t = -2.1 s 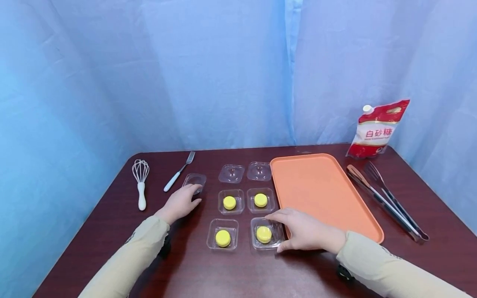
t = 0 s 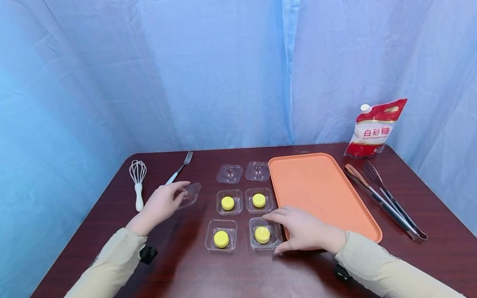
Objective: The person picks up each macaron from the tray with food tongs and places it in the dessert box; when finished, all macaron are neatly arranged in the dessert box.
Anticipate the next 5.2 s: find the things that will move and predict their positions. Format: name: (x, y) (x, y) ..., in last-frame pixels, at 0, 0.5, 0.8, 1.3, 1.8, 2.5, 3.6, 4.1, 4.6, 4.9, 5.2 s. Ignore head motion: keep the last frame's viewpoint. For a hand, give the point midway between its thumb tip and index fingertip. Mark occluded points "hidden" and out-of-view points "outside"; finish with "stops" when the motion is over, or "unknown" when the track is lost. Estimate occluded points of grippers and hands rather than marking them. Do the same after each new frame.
clear plastic dome lid: (189, 195) (187, 197) (192, 198) (205, 201) (223, 203) (238, 209) (230, 213) (225, 223) (223, 232) (221, 236) (221, 236)
left hand: (193, 188) (190, 189) (193, 189) (202, 190) (216, 193) (235, 196) (234, 214) (226, 221) (225, 230) (225, 234) (225, 234)
right hand: (271, 233) (270, 225) (269, 219) (262, 213) (254, 210) (253, 210) (244, 214) (236, 222) (232, 231) (232, 234) (232, 235)

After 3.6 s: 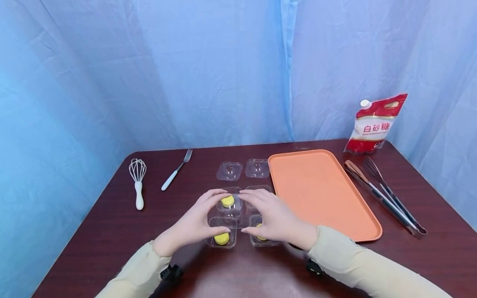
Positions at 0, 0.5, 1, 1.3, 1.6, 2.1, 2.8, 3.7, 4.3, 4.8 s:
clear plastic dome lid: (230, 210) (225, 220) (223, 230) (222, 233) stops
left hand: (234, 212) (226, 219) (225, 227) (225, 232) (225, 232) (224, 233) (222, 233) (220, 226) (215, 205) (217, 191)
right hand: (244, 211) (236, 220) (232, 228) (232, 232) stops

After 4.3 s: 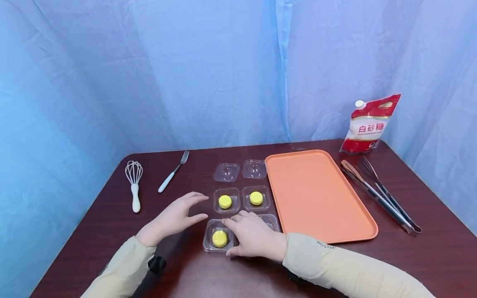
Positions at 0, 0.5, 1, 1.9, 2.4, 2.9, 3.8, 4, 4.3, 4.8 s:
clear plastic dome lid: (227, 172) (227, 172) (227, 172) (227, 172) (226, 172) (223, 172) (221, 173) (218, 172) (215, 172) (211, 172)
left hand: (212, 206) (215, 192) (218, 177) (227, 177) (227, 181) (227, 184) (225, 179) (222, 177) (217, 173) (211, 173)

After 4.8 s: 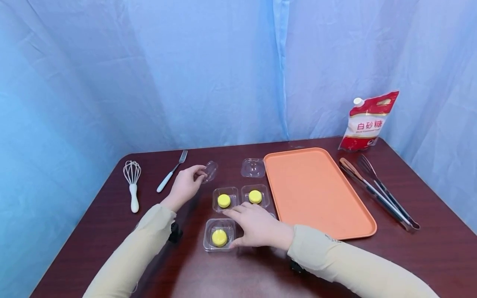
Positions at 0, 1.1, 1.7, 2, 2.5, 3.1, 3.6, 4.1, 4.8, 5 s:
clear plastic dome lid: (209, 171) (208, 179) (222, 183) (226, 186) (227, 187) (226, 192) (225, 195) (224, 198) stops
left hand: (210, 172) (204, 179) (217, 186) (221, 188) (222, 187) (225, 191) (224, 193) (225, 198) stops
right hand: (230, 228) (239, 197) (239, 190) (240, 190) (240, 189) (238, 191) (234, 193) (235, 198) stops

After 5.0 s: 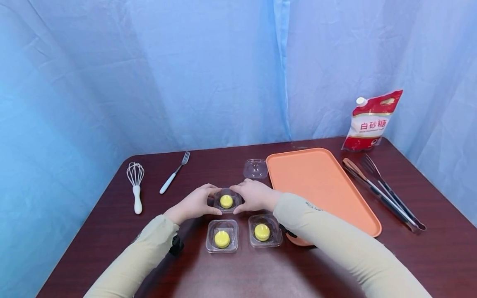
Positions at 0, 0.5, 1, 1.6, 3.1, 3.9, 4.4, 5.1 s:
right hand: (235, 199) (235, 200) (235, 200) (240, 191) (266, 173) (264, 176) (264, 171) (262, 160)

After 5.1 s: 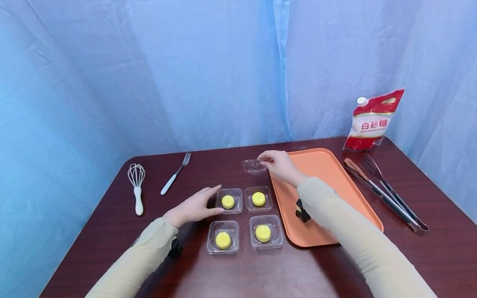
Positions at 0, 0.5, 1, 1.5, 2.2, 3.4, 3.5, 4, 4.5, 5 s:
clear plastic dome lid: (254, 166) (253, 166) (247, 177) (250, 180) (253, 181) (257, 194) stops
left hand: (227, 196) (230, 182) (241, 182) (247, 183) (250, 182) (257, 192) (257, 194) stops
right hand: (263, 161) (263, 156) (255, 164) (255, 166) (262, 176) (265, 194) (265, 196) stops

